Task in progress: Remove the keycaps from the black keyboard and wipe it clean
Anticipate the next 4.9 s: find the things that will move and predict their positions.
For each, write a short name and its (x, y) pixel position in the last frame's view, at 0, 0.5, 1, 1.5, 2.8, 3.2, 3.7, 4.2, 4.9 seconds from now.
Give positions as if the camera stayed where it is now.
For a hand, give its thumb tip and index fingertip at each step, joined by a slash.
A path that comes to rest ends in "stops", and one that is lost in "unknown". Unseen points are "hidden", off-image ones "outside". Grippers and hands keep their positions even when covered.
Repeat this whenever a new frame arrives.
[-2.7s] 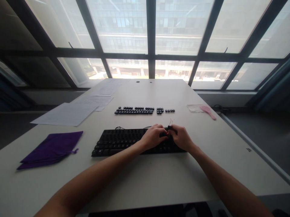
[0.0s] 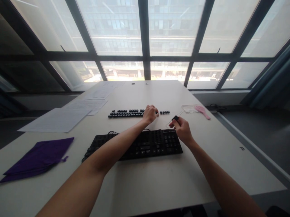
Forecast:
wire keycap puller with black handle: (175, 119) (167, 130) (165, 129) (167, 128) (170, 123) (175, 120) (179, 118) (172, 124) (168, 132)
black keycap: hidden hidden hidden hidden (164, 130) (158, 125) (163, 115) (163, 114) (160, 115)
left hand: (158, 114)/(159, 113) (163, 133)/(165, 133) (159, 131)/(162, 132) (165, 138)/(165, 136) (164, 134)/(167, 132) (160, 125)/(161, 123) (162, 116)/(163, 116) (163, 115)/(164, 115) (161, 129)/(161, 131)
right hand: (173, 120)/(172, 124) (167, 133)/(167, 136) (167, 132)/(166, 135) (166, 131)/(166, 134) (167, 125)/(167, 128) (172, 121)/(171, 125) (176, 119)/(173, 123) (171, 126)/(170, 129) (169, 134)/(170, 139)

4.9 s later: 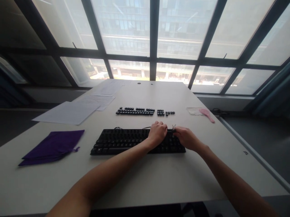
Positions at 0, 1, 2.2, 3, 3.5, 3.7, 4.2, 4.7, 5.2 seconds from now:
wire keycap puller with black handle: (174, 131) (180, 125) (180, 125) (163, 131) stops
black keycap: hidden (175, 130) (171, 116) (171, 116) (170, 114) stops
left hand: (167, 128)/(166, 131) (174, 134)/(176, 129) (171, 118)/(172, 117) (172, 118)/(172, 118) (170, 115)/(170, 115) (170, 115)/(170, 114) (166, 114)/(166, 113) stops
right hand: (175, 133)/(176, 138) (178, 127)/(177, 129) (179, 126)/(178, 129) (163, 133)/(163, 137) (164, 133)/(163, 136) (165, 133)/(163, 136) (165, 133)/(164, 137) stops

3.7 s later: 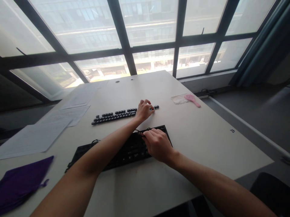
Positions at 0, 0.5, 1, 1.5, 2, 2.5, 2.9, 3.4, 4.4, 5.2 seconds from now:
wire keycap puller with black handle: (143, 135) (144, 135) (145, 134) (145, 134) (145, 134) (145, 134) (146, 133) (146, 133) (161, 123) (164, 127)
left hand: (154, 110)/(154, 110) (149, 111)/(149, 110) (152, 112)/(151, 110) (152, 112)/(151, 111) (151, 112)/(151, 112) (151, 111)/(153, 112) (151, 110)/(152, 111) (151, 111)/(151, 111) (153, 117)/(154, 118) (155, 134)/(159, 133)
right hand: (144, 137)/(144, 140) (145, 137)/(146, 142) (146, 137)/(147, 141) (146, 137)/(147, 141) (146, 136)/(148, 141) (146, 136)/(147, 141) (147, 136)/(148, 140) (147, 136)/(148, 140) (161, 125)/(161, 129) (164, 130)/(163, 133)

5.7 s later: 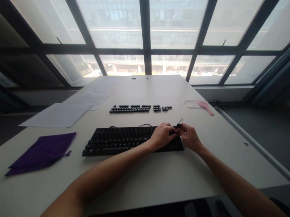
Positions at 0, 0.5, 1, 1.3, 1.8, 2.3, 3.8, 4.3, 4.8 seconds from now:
wire keycap puller with black handle: (179, 126) (181, 122) (182, 122) (188, 120) (190, 118) (190, 118) (183, 128) (182, 133) (182, 131)
black keycap: hidden (175, 129) (178, 130) (174, 126) (171, 113) (170, 109) stops
left hand: (177, 135)/(176, 132) (176, 132)/(177, 127) (178, 133)/(181, 132) (175, 125)/(175, 124) (172, 114)/(172, 114) (171, 110)/(171, 110) (175, 133)/(175, 130) (174, 132)/(175, 130) (175, 134)/(180, 134)
right hand: (178, 129)/(176, 131) (178, 124)/(177, 125) (179, 124)/(180, 128) (185, 121)/(183, 125) (187, 120)/(185, 124) (188, 119)/(185, 123) (181, 132)/(180, 134) (181, 135)/(179, 138) (182, 132)/(181, 136)

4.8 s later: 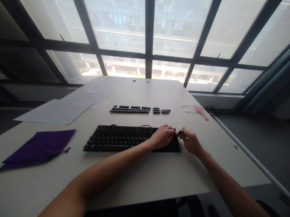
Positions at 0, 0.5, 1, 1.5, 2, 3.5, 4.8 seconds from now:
wire keycap puller with black handle: (180, 133) (182, 131) (183, 129) (183, 131) (187, 126) (197, 123) (192, 125)
black keycap: hidden hidden (179, 136) (179, 133) (182, 133) (172, 115) (170, 115)
left hand: (173, 135)/(178, 136) (180, 143)/(178, 136) (181, 139)/(180, 136) (180, 139)/(180, 132) (179, 139)/(184, 134) (173, 116)/(173, 115) (151, 112)/(151, 112)
right hand: (180, 134)/(179, 138) (181, 134)/(179, 137) (182, 132)/(180, 135) (182, 132)/(178, 134) (184, 127)/(182, 130) (195, 124)/(191, 129) (189, 125)/(186, 130)

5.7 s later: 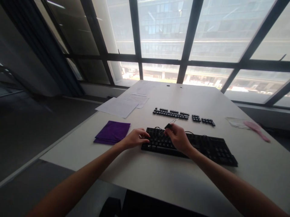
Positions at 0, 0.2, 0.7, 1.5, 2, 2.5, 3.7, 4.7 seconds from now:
wire keycap puller with black handle: (169, 127) (161, 125) (163, 126) stops
black keycap: hidden hidden (150, 135) (154, 114) stops
left hand: (150, 141)/(151, 138) (149, 140)/(151, 139) (149, 135)/(151, 135) (155, 115)/(154, 115) (154, 115)/(155, 112) (156, 115)/(156, 113) (154, 114)/(155, 114) (153, 114)/(154, 112)
right hand: (166, 128)/(166, 131) (158, 126)/(158, 129) (161, 127)/(160, 131) stops

